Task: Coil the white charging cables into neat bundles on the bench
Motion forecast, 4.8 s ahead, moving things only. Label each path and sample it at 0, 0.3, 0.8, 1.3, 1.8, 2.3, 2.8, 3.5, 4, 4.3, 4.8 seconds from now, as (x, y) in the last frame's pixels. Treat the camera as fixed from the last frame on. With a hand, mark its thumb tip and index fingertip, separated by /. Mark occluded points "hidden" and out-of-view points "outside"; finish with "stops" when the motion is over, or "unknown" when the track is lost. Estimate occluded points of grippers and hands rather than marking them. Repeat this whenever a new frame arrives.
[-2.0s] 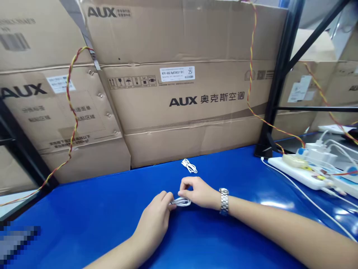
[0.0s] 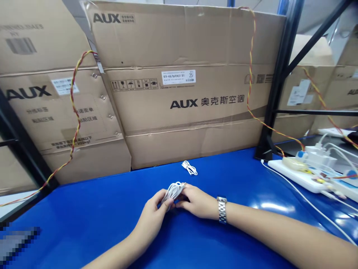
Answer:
white charging cable: (174, 191) (173, 191) (169, 191) (155, 184) (159, 185) (167, 188) (176, 187) (176, 194) (177, 211) stops
left hand: (174, 198)/(175, 205) (172, 197)/(174, 203) (169, 196)/(171, 200) (159, 184)/(160, 188) (163, 187)/(165, 187) (171, 193)/(173, 188) (167, 188)/(175, 190) (171, 193)/(172, 194) (172, 193)/(173, 197) stops
right hand: (178, 204)/(171, 202) (177, 205)/(176, 207) (178, 203)/(180, 206) (179, 201)/(181, 204) (187, 179)/(186, 181) (178, 185)/(177, 187) (182, 178)/(181, 181) (187, 187)/(179, 182) (180, 189)/(174, 189) (177, 190)/(176, 193) (177, 189)/(176, 192)

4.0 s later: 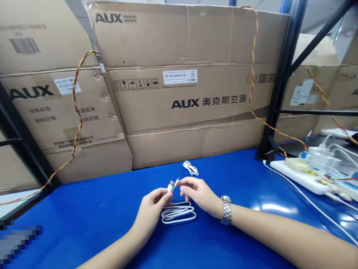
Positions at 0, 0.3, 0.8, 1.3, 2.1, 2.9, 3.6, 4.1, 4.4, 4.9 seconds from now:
white charging cable: (178, 211) (180, 212) (180, 213) (182, 214) (190, 225) (191, 228) (167, 227) (176, 203) (165, 176) (168, 177)
left hand: (173, 193)/(174, 197) (176, 197)/(177, 198) (175, 194)/(175, 198) (176, 196)/(174, 201) (167, 187)/(167, 194) (180, 203)/(177, 205) (180, 204)/(179, 208) (173, 203)/(178, 186) (148, 176)/(146, 174) (153, 179)/(151, 180)
right hand: (182, 189)/(176, 189) (178, 190)/(177, 193) (178, 189)/(177, 192) (177, 192)/(187, 195) (185, 175)/(183, 184) (184, 177)/(184, 185) (200, 155)/(197, 160) (210, 144)/(209, 148) (210, 155)/(210, 158) (218, 152)/(216, 156)

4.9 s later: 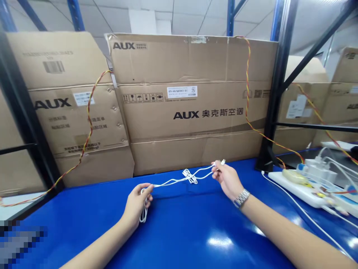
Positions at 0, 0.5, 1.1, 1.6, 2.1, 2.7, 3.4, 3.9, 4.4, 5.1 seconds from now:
white charging cable: (168, 184) (183, 180) (177, 241) (173, 247) (176, 250) (177, 248) (187, 224) (168, 227) (171, 213) (168, 209)
left hand: (154, 186)/(152, 187) (149, 183)/(152, 190) (146, 186)/(147, 194) (151, 185)/(152, 194) (152, 186)/(153, 195) (152, 186)/(154, 194) (151, 186)/(152, 195) (153, 188)/(153, 203) (167, 198)/(170, 203) (179, 213)/(169, 220)
right hand: (215, 162)/(213, 165) (241, 153)/(239, 152) (207, 165)/(205, 172) (198, 177)/(195, 184) (198, 176)/(191, 184) (204, 173)/(198, 188) (213, 179)/(212, 183) (173, 235)/(176, 233) (180, 217)/(182, 225) (177, 215)/(181, 223)

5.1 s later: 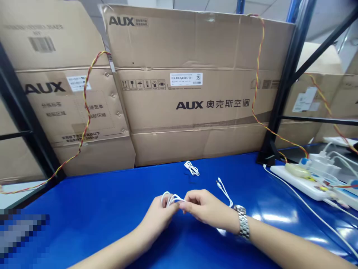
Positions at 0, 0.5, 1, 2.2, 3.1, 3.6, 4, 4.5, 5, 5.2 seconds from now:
white charging cable: (172, 199) (165, 198) (168, 206) (165, 203) (163, 196) (168, 203) (166, 204) (167, 202) (165, 200) (169, 201)
black twist tie: (191, 180) (191, 180) (191, 180) (191, 180) (191, 180) (191, 180) (191, 180) (191, 180) (184, 169) (171, 194)
left hand: (183, 203)/(173, 210) (176, 194)/(170, 190) (177, 196)/(176, 196) (174, 187)/(171, 199) (180, 195)/(167, 202) (183, 196)/(174, 204) (174, 192)/(174, 201) (181, 197)/(174, 205) (183, 200)/(173, 191) (176, 195)/(179, 192)
right hand: (182, 205)/(185, 213) (183, 204)/(189, 218) (180, 227)/(183, 232) (196, 206)/(203, 209) (186, 189)/(186, 193) (180, 201)/(183, 200) (183, 210)/(179, 209) (195, 184)/(195, 184) (195, 180)/(196, 183) (187, 198)/(190, 201)

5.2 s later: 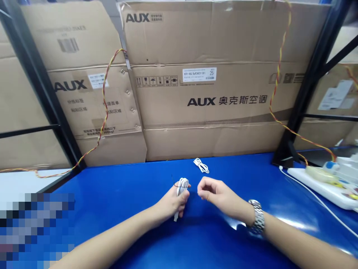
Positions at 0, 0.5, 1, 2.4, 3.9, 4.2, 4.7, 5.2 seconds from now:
white charging cable: (181, 194) (184, 195) (192, 193) (198, 200) (202, 205) (202, 201) (199, 201) (190, 208)
black twist tie: (183, 188) (185, 193) (180, 198) (185, 196) (202, 197) (198, 199) (196, 198) (186, 195)
left hand: (188, 188)/(190, 187) (187, 181)/(187, 206) (193, 194)/(198, 189) (192, 196)/(195, 219) (196, 209)/(201, 200) (196, 205)/(200, 207) (195, 198)/(195, 215) (195, 195)/(193, 215)
right hand: (199, 192)/(202, 195) (198, 197)/(192, 195) (197, 204)/(203, 211) (203, 205)/(204, 207) (200, 202)/(205, 199) (202, 207)/(205, 199) (201, 197)/(202, 200) (199, 212)/(194, 215)

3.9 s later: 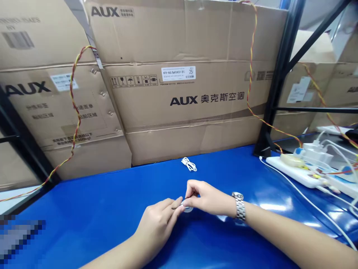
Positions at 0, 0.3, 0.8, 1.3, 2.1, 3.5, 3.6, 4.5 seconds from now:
white charging cable: (187, 206) (186, 203) (184, 203) (174, 212) (186, 209) (187, 202) (187, 200) (177, 200)
black twist tie: (184, 200) (180, 202) (179, 201) (168, 199) (182, 206) (188, 202) (188, 199) (181, 199)
left hand: (181, 211)/(186, 201) (180, 207)/(186, 209) (179, 200)/(180, 218) (179, 197)/(178, 218) (181, 204)/(185, 221) (184, 204)/(190, 206) (183, 204)/(190, 202) (184, 204)/(187, 196)
right hand: (184, 204)/(189, 200) (186, 209)/(189, 200) (185, 198)/(186, 201) (183, 214)/(179, 218) (188, 219)/(187, 206) (189, 204)/(191, 202) (190, 202)/(193, 199) (190, 196)/(193, 198)

